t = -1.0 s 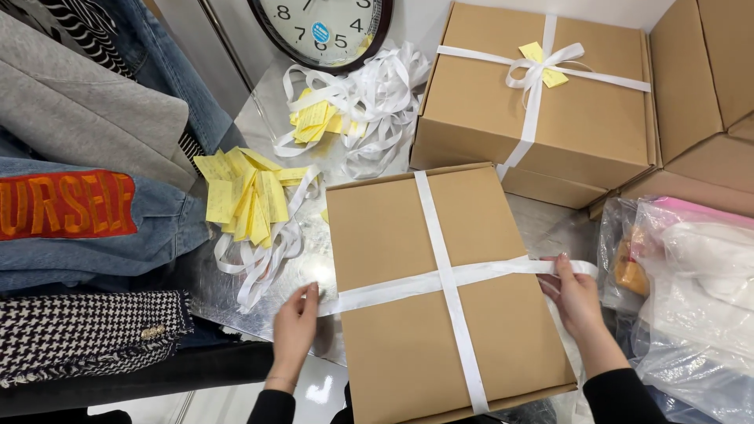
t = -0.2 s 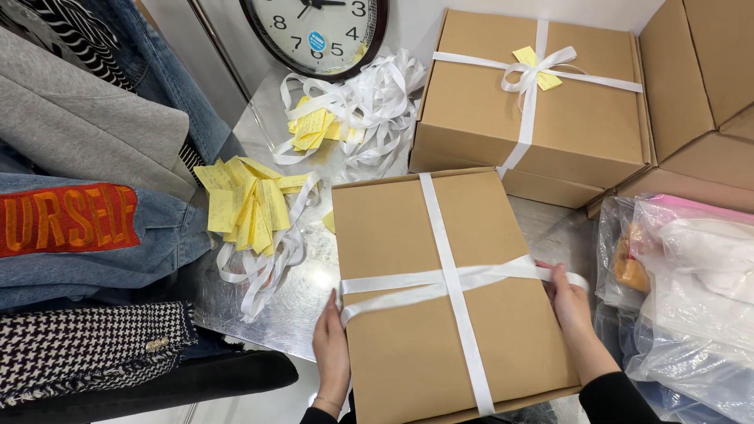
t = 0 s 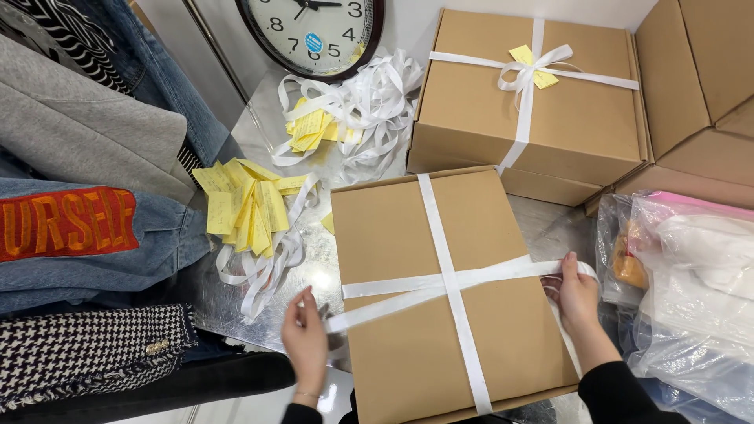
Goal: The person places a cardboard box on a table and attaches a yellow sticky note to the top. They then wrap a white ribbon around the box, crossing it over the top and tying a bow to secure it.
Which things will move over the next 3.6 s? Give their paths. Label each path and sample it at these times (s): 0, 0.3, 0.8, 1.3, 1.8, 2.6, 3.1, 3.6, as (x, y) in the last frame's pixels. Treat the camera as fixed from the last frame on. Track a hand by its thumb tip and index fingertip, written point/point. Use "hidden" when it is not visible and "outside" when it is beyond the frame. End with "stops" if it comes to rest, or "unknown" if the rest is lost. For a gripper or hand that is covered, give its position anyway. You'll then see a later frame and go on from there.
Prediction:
white ribbon: (450, 281) (448, 268) (449, 273) (442, 270) (457, 276) (453, 265) (447, 263) (443, 268)
left hand: (305, 298)/(310, 288) (305, 250)/(306, 243) (305, 254)/(307, 250) (422, 163)/(426, 156) (465, 214)/(466, 255) (427, 216)/(422, 214) (308, 233)/(317, 229) (274, 269)/(284, 263)
right hand: (573, 253)/(560, 268) (563, 237)/(550, 257) (578, 225)/(563, 241) (414, 265)/(409, 260) (469, 287)/(497, 290) (474, 261)/(456, 262) (551, 244)/(543, 264) (564, 255)/(561, 270)

